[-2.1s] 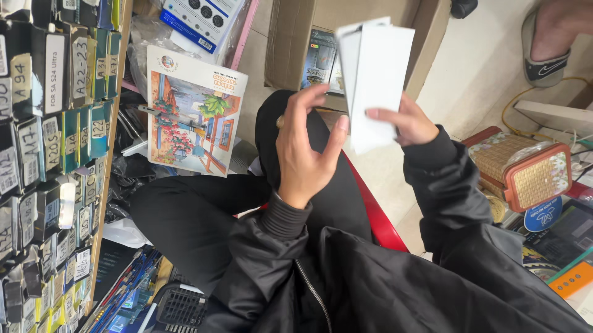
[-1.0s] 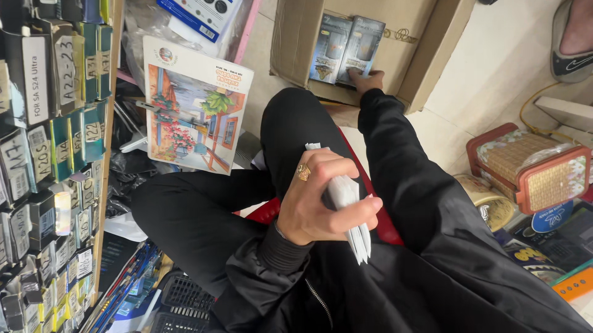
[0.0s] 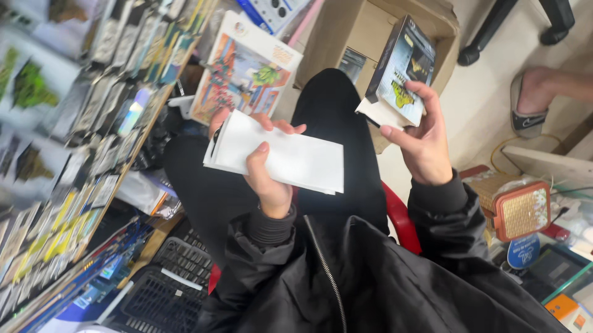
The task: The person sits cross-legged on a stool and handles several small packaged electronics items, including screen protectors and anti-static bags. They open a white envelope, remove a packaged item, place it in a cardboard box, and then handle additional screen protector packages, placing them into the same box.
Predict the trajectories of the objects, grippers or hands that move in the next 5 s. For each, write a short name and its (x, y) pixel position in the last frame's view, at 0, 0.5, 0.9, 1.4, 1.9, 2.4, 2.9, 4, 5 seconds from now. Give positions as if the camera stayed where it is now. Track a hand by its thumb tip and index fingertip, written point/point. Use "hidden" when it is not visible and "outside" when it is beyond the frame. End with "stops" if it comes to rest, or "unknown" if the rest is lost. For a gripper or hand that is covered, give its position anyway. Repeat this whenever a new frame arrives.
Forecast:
stack of white sleeves: (276, 155) (248, 184) (253, 176) (239, 190) (238, 174) (218, 192) (275, 216) (244, 161) (253, 156)
silver screen protector box: (402, 74) (326, 141) (325, 142) (313, 148) (318, 145) (324, 150) (331, 150) (308, 161) (311, 158)
left hand: (262, 143)/(243, 108) (226, 171)/(221, 142) (253, 165)/(188, 152) (252, 186)/(194, 193) (237, 171)/(160, 173) (227, 194)/(161, 233) (289, 217)/(267, 279) (251, 151)/(187, 141) (272, 150)/(208, 134)
right hand: (378, 128)/(408, 83) (322, 181)/(352, 126) (328, 167)/(342, 132) (318, 174)/(328, 139) (333, 167)/(338, 138) (332, 167)/(342, 141) (328, 170)/(339, 152) (307, 176)/(316, 159) (312, 175)/(320, 149)

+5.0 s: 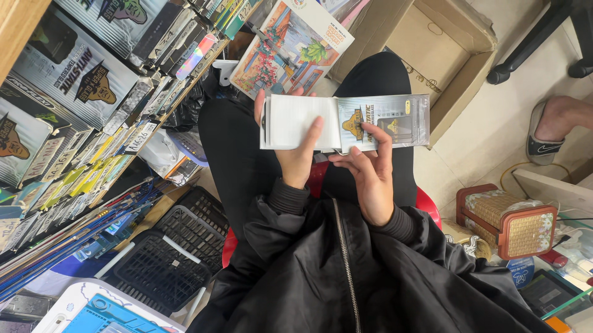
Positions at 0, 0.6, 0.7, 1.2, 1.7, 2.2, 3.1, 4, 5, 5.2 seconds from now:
stack of white sleeves: (304, 122) (310, 128) (311, 126) (322, 124) (323, 126) (327, 126) (321, 128) hidden hidden hidden
silver screen protector box: (383, 122) (377, 122) (379, 121) (386, 119) (383, 118) (382, 116) (373, 117) (371, 116) (360, 121) (358, 121)
left hand: (323, 119)/(264, 91) (336, 131)/(303, 100) (330, 136)/(310, 99) (329, 125)/(305, 93) (328, 124)/(316, 97) (316, 120)/(312, 112) (328, 122)/(320, 117) (311, 123)/(315, 102) (306, 122)/(300, 98) (304, 120)/(299, 99)
right hand: (356, 151)/(367, 127) (349, 152)/(357, 131) (352, 151)/(359, 131) (358, 147)/(366, 131) (355, 145)/(364, 127) (356, 147)/(364, 130) (348, 148)/(354, 129) (346, 147)/(353, 123) (329, 153)/(334, 132) (330, 153)/(334, 133)

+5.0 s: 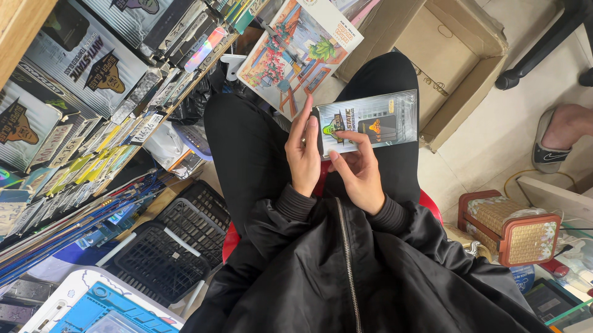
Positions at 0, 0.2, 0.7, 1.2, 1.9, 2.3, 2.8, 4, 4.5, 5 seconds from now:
silver screen protector box: (367, 122) (367, 121) (366, 120) (371, 119) (366, 139) (369, 137) (399, 123) (480, 68) (425, 79) (431, 70)
left hand: (313, 120)/(309, 97) (312, 119)/(308, 97) (316, 119)/(307, 95) (321, 119)/(314, 94) (328, 123)/(329, 97) (331, 125)/(338, 97) (343, 129)/(333, 96) (448, 122)/(467, 101) (441, 113)/(458, 100) (439, 111)/(455, 100)
right hand: (335, 153)/(341, 132) (336, 153)/(341, 133) (336, 153)/(341, 133) (335, 151)/(341, 130) (347, 172)/(358, 109) (346, 163)/(354, 109) (332, 165)/(353, 107) (453, 90)/(459, 84) (412, 96)/(415, 94) (391, 90)/(394, 93)

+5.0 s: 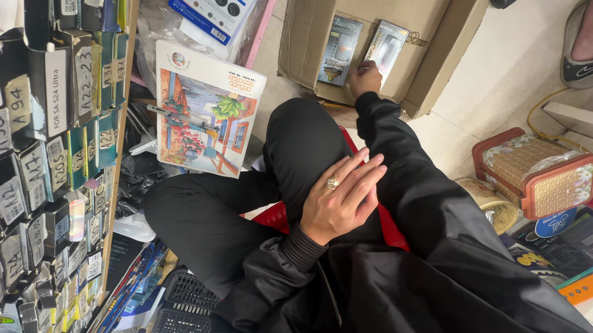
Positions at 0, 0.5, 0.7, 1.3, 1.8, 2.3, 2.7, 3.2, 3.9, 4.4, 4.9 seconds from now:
silver screen protector box: (339, 50) (333, 50) (333, 49) (329, 49) (385, 45) (360, 47) (337, 44) (333, 46) hidden hidden hidden
silver anti-static screen protector box: outside outside outside outside outside outside outside outside outside (0, 282) (49, 290)
left hand: (370, 180)/(384, 168) (369, 180)/(384, 168) (370, 180)/(384, 167) (368, 178)/(382, 166) (369, 179)/(383, 168) (370, 179)/(385, 167) (371, 178)/(385, 166) (358, 215)/(372, 205) (245, 229)/(250, 224) (249, 207)/(254, 200) (199, 219)/(215, 206)
right hand: (355, 67)/(360, 67) (338, 55)/(347, 61) (332, 55)/(346, 61) (330, 50)/(345, 50) (396, 45)/(401, 38) (353, 53)/(371, 46) (331, 59)/(350, 42) (368, 10)/(371, 0) outside/(42, 327) (30, 320)/(63, 297) (112, 315)/(111, 297)

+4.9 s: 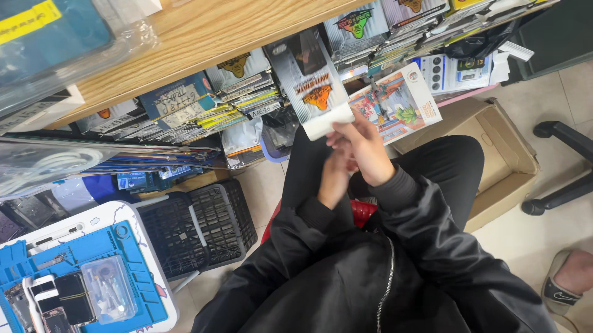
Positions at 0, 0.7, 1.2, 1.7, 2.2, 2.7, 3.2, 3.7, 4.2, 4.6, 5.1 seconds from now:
silver anti-static screen protector box: (308, 81) (351, 145) (356, 143) (357, 143) (359, 144) (359, 144) stops
left hand: (342, 148)/(356, 151) (336, 145)/(333, 136) (345, 149)/(335, 139) (347, 150)/(335, 134) (349, 153)/(339, 136) (350, 155)/(339, 136) (351, 157)/(339, 135) (353, 156)/(341, 134) (355, 158)/(345, 135) (355, 155)/(346, 135) (349, 151)/(342, 136)
right hand: (335, 123)/(331, 117) (386, 171)/(387, 165) (391, 163)/(393, 159) (393, 159)/(392, 157) (392, 158)/(393, 156) (393, 160)/(394, 158) (390, 161)/(393, 155) (391, 164)/(390, 160) (392, 164)/(389, 162) (394, 160)/(391, 159) (401, 157)/(396, 156)

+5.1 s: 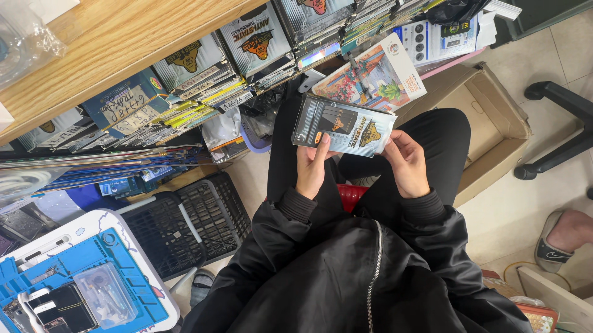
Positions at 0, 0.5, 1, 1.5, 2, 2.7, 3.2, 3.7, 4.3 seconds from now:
silver anti-static screen protector box: (343, 127) (345, 128) (346, 128) (341, 128) (340, 129) (316, 121) (349, 122) (347, 91) (343, 92)
stack of white sleeves: hidden hidden hidden (394, 130) (391, 139) (397, 136) (455, 113) (448, 116) (405, 145)
left hand: (329, 138)/(321, 122) (334, 139)/(324, 120) (331, 139)/(323, 122) (317, 132)/(319, 121) (320, 136)/(317, 125) (296, 129)/(297, 120) (340, 118)/(330, 100) (343, 87)/(324, 63) (339, 107)/(342, 103)
right hand: (384, 139)/(379, 138) (378, 139)/(376, 137) (385, 139)/(385, 141) (389, 136)/(389, 139) (381, 137)/(378, 133) (410, 137)/(418, 123) (474, 130)/(479, 116) (471, 130)/(475, 119) (429, 142)/(437, 126)

